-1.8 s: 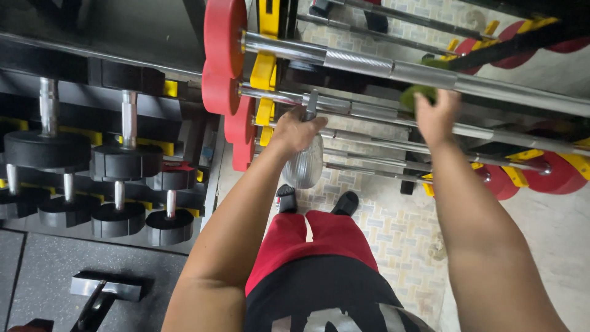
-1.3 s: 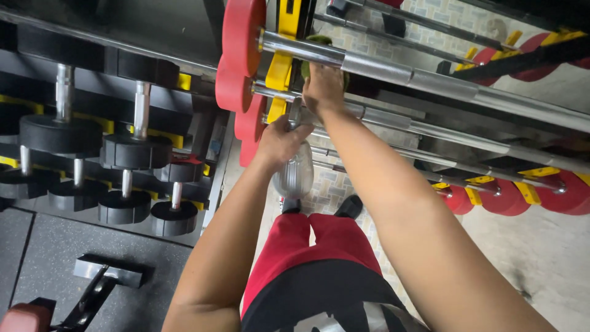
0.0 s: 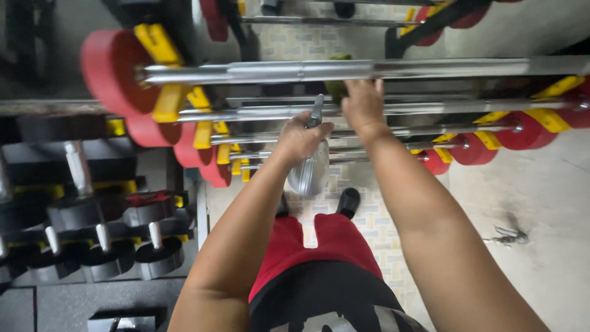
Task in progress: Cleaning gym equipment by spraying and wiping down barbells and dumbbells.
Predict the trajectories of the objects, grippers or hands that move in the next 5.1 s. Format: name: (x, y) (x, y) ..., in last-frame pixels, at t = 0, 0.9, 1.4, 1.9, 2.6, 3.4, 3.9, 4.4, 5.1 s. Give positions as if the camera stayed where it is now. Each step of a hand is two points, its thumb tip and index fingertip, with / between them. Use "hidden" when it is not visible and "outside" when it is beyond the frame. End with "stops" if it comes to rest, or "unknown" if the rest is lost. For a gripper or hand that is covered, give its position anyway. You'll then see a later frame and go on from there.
clear ribbed spray bottle: (309, 166) (429, 144) (449, 150) (424, 151) (311, 165) (293, 158) (256, 183) (310, 177) (284, 191)
green cleaning cloth: (339, 81) (427, 80) (503, 76) (458, 81) (305, 76) (345, 79) (233, 80) (380, 75) (319, 114)
left hand: (330, 127)/(321, 123) (457, 101)/(442, 97) (480, 111)/(457, 103) (452, 110)/(433, 104) (317, 122)/(308, 121) (303, 115)/(298, 114) (250, 141)/(227, 140) (313, 134)/(293, 126) (279, 153)/(265, 149)
right hand: (347, 99)/(344, 71) (423, 99)/(423, 88) (504, 87)/(507, 66) (463, 90)/(467, 71) (303, 90)/(301, 59) (348, 95)/(346, 74) (239, 93)/(231, 71) (386, 89)/(383, 67) (323, 120)/(323, 96)

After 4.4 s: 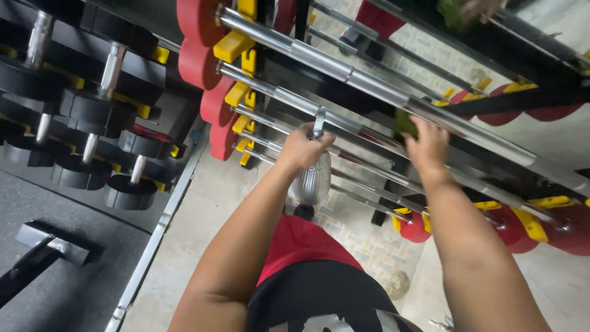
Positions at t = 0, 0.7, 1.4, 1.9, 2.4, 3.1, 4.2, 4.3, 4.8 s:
clear ribbed spray bottle: (311, 175) (282, 177) (213, 151) (216, 146) (209, 142) (217, 145) (182, 142) (182, 143) (190, 145)
green cleaning cloth: (407, 122) (344, 126) (260, 87) (271, 89) (283, 92) (343, 117) (258, 60) (250, 54) (254, 85)
left hand: (332, 137)/(317, 125) (295, 140)/(283, 133) (234, 116)/(234, 110) (241, 115)/(241, 113) (234, 108)/(236, 103) (243, 114)/(242, 108) (198, 105)/(203, 103) (199, 106)/(202, 105) (211, 107)/(215, 104)
right hand: (407, 136)/(413, 116) (345, 132)/(354, 113) (255, 98)/(268, 75) (263, 103)/(274, 78) (280, 112)/(288, 80) (338, 132)/(351, 108) (222, 52)/(227, 51) (227, 60)/(228, 51) (269, 106)/(255, 85)

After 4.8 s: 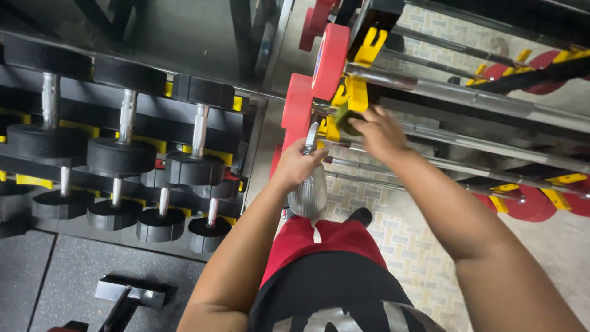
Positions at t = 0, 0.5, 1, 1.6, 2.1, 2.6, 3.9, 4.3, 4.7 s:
clear ribbed spray bottle: (308, 190) (311, 194) (326, 205) (290, 196) (255, 179) (253, 172) (252, 174) (242, 171) (250, 169)
green cleaning cloth: (348, 119) (323, 117) (352, 134) (303, 111) (272, 75) (291, 107) (295, 74) (295, 118) (295, 74)
left hand: (325, 152)/(319, 146) (325, 157)/(318, 149) (338, 167)/(330, 163) (300, 155)/(295, 151) (274, 144)/(270, 138) (271, 137)/(269, 131) (273, 139)/(271, 136) (262, 136)/(259, 134) (271, 134)/(269, 131)
right hand: (366, 136)/(350, 119) (329, 149)/(320, 124) (362, 147)/(355, 130) (301, 135)/(310, 103) (275, 82)/(271, 57) (288, 139)/(279, 123) (281, 99)/(288, 69) (277, 145)/(280, 123) (278, 94)/(287, 68)

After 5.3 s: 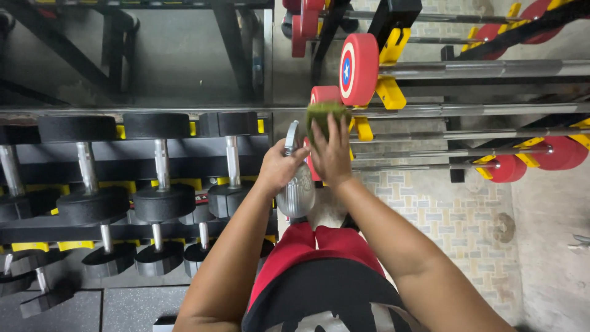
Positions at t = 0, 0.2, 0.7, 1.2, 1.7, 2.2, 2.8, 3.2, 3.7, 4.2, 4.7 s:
clear ribbed spray bottle: (295, 189) (297, 192) (302, 193) (299, 194) (300, 191) (306, 192) (363, 192) (389, 186) (422, 178) (431, 181) (435, 180)
green cleaning cloth: (326, 120) (316, 89) (327, 117) (316, 88) (327, 124) (322, 107) (396, 101) (417, 103) (426, 105) (472, 105) (455, 110)
left hand: (308, 151)/(301, 147) (309, 153)/(303, 149) (317, 156)/(309, 147) (314, 156)/(307, 148) (315, 153)/(308, 145) (323, 154)/(317, 148) (388, 158)/(377, 149) (407, 150)/(388, 142) (440, 142)/(414, 139) (452, 143)/(421, 139) (454, 143)/(429, 141)
right hand: (310, 145)/(312, 121) (305, 111)/(310, 82) (309, 144)/(314, 120) (311, 109)/(312, 80) (309, 154)/(316, 125) (319, 135)/(316, 108) (385, 130)/(396, 96) (421, 124)/(417, 95) (429, 125)/(425, 97) (470, 127)/(475, 96) (456, 122)/(446, 101)

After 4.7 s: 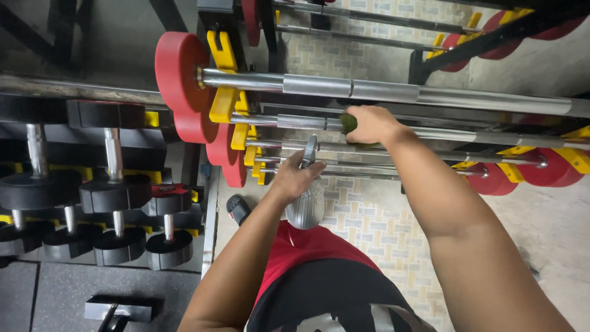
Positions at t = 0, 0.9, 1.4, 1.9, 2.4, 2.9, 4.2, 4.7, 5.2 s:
clear ribbed spray bottle: (305, 200) (303, 194) (267, 186) (319, 185) (378, 196) (399, 203) (399, 206) (373, 205) (451, 202)
green cleaning cloth: (351, 126) (393, 124) (274, 112) (380, 124) (411, 129) (411, 128) (472, 129) (385, 121) (516, 133)
left hand: (323, 164)/(312, 157) (321, 159)/(315, 154) (285, 150)/(283, 142) (343, 152)/(334, 145) (393, 160)/(385, 161) (416, 168)/(402, 165) (421, 170)/(404, 167) (394, 169)/(378, 168) (484, 171)/(461, 166)
right hand: (349, 139)/(345, 115) (386, 145)/(391, 114) (279, 126)/(268, 104) (376, 142)/(381, 111) (408, 146)/(413, 114) (415, 147)/(412, 116) (467, 144)/(474, 117) (390, 140)/(387, 110) (521, 149)/(522, 121)

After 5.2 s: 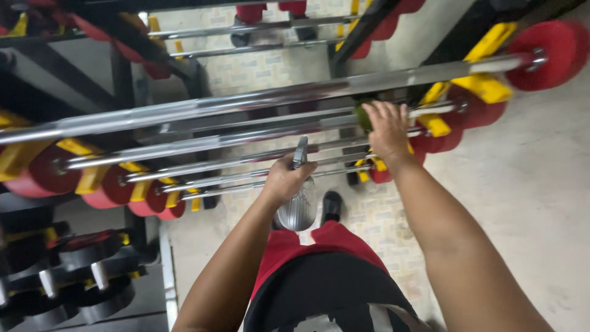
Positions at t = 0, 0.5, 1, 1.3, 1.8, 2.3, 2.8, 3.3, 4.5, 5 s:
clear ribbed spray bottle: (298, 201) (336, 190) (367, 186) (383, 185) (389, 182) (366, 177) (377, 173) (437, 171) (477, 181) (486, 170)
green cleaning cloth: (366, 116) (350, 118) (406, 108) (421, 118) (440, 108) (435, 109) (438, 119) (528, 127) (486, 92) (495, 147)
left hand: (314, 165)/(308, 162) (341, 154)/(337, 158) (381, 149)/(371, 153) (406, 149)/(391, 148) (413, 149)/(400, 144) (391, 146)/(382, 143) (411, 148)/(399, 142) (471, 143)/(457, 131) (500, 145)/(469, 135) (509, 136)/(486, 129)
right hand: (376, 131)/(366, 104) (350, 130)/(332, 110) (413, 124)/(400, 99) (434, 129)/(421, 111) (448, 122)/(448, 96) (436, 86)/(434, 72) (454, 131)/(446, 114) (516, 135)/(558, 123) (482, 107)/(488, 85) (499, 156)/(500, 134)

